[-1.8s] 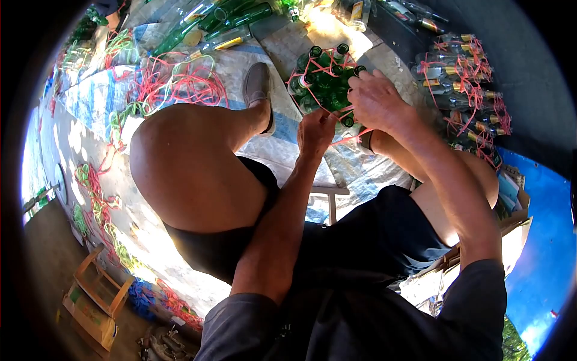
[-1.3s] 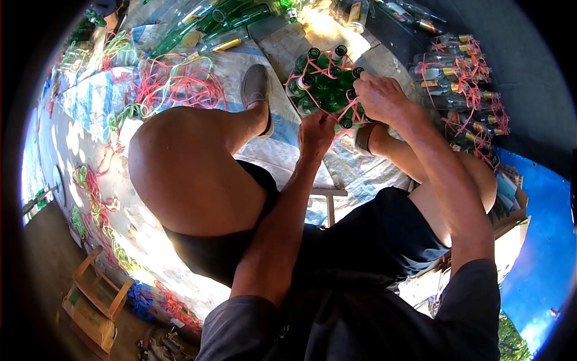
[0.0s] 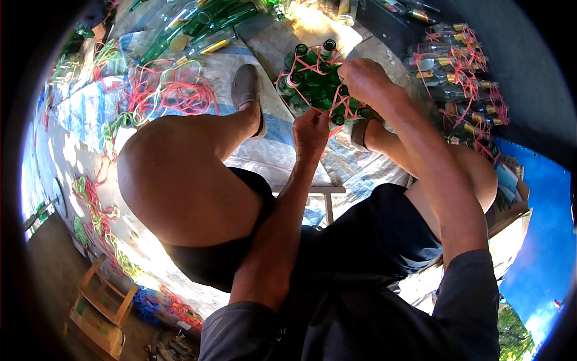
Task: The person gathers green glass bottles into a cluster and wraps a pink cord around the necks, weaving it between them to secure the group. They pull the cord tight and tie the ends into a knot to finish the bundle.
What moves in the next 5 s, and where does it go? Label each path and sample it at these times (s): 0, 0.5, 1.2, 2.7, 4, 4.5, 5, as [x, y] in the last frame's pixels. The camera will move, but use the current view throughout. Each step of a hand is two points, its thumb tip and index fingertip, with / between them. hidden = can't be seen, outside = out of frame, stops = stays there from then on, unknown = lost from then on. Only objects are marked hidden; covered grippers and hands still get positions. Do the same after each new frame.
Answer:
pink plastic cord: [334, 105] [335, 104] [325, 109] stops
bundle of green glass bottles: [318, 82] [318, 82] [318, 82] [331, 83] [328, 82] [327, 84] [323, 89]
left hand: [326, 112]/[326, 115] [317, 112]/[315, 115] [314, 115]/[313, 115] [318, 109]/[315, 110] [299, 95]/[296, 91] [301, 100]/[298, 96] [305, 104]/[303, 102]
right hand: [353, 81]/[349, 81] [353, 84]/[348, 83] [345, 100]/[335, 97] [336, 117]/[337, 105] [338, 119]/[340, 106] [334, 130]/[341, 117] [334, 127]/[341, 124]

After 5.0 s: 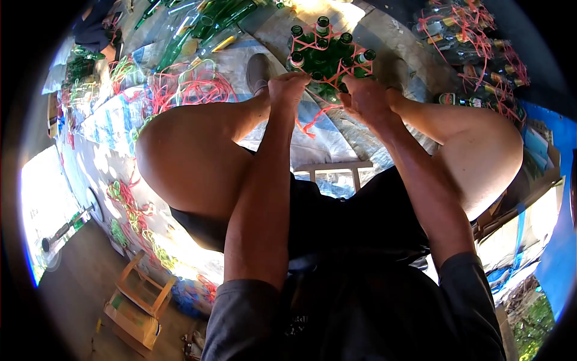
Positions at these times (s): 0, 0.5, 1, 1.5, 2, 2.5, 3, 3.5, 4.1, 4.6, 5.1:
pink plastic cord: [328, 82] [348, 83] [346, 84] [333, 85] [323, 83] [321, 82] [327, 79] [330, 72] [327, 66] stops
left hand: [310, 77]/[308, 76] [333, 88]/[333, 89] [326, 91]/[328, 92] [325, 88]/[323, 89] [319, 85]/[317, 92] [321, 82]/[318, 95] [324, 80]/[320, 95] [323, 81]/[324, 87] [322, 83]/[330, 87] stops
right hand: [342, 95]/[349, 90] [368, 86]/[366, 73] [367, 85]/[366, 70] [349, 71]/[340, 65] [341, 80]/[322, 83] [335, 78]/[331, 78] [335, 68]/[329, 64] [342, 52]/[337, 45] [332, 42]/[323, 40] [324, 40]/[322, 41] [321, 41]/[318, 41]

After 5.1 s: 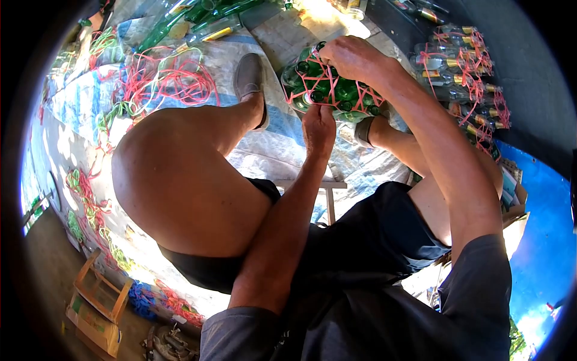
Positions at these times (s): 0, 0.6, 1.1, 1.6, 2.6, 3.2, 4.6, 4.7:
pink plastic cord: [332, 87] [330, 89] [330, 92] [332, 103] [334, 111] [337, 112] [344, 108] [345, 107]
left hand: [324, 102]/[330, 107] [322, 108]/[326, 115] [319, 112]/[320, 122] [319, 115]/[322, 125] [315, 120]/[316, 116] [329, 117]/[334, 114] [330, 103]/[331, 100] [330, 102]/[331, 99]
right hand: [337, 61]/[334, 60] [331, 56]/[326, 55] [340, 64]/[333, 63] [350, 106]/[346, 106] [325, 124]/[322, 128] [334, 122]/[329, 130] [359, 113]/[360, 116] [360, 111]/[361, 109]

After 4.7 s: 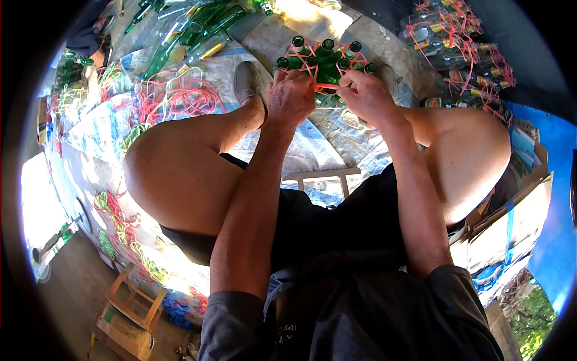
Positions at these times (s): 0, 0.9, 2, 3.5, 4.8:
pink plastic cord: [325, 87] [317, 94] [321, 100] stops
left hand: [310, 86]/[311, 83] [307, 100]/[307, 96] [325, 128]/[328, 133] [322, 137]/[322, 143] [321, 137]/[325, 142]
right hand: [339, 86]/[341, 86] [320, 116]/[328, 127] [331, 134]/[321, 151] [325, 150]/[329, 147] [329, 149]/[326, 152]

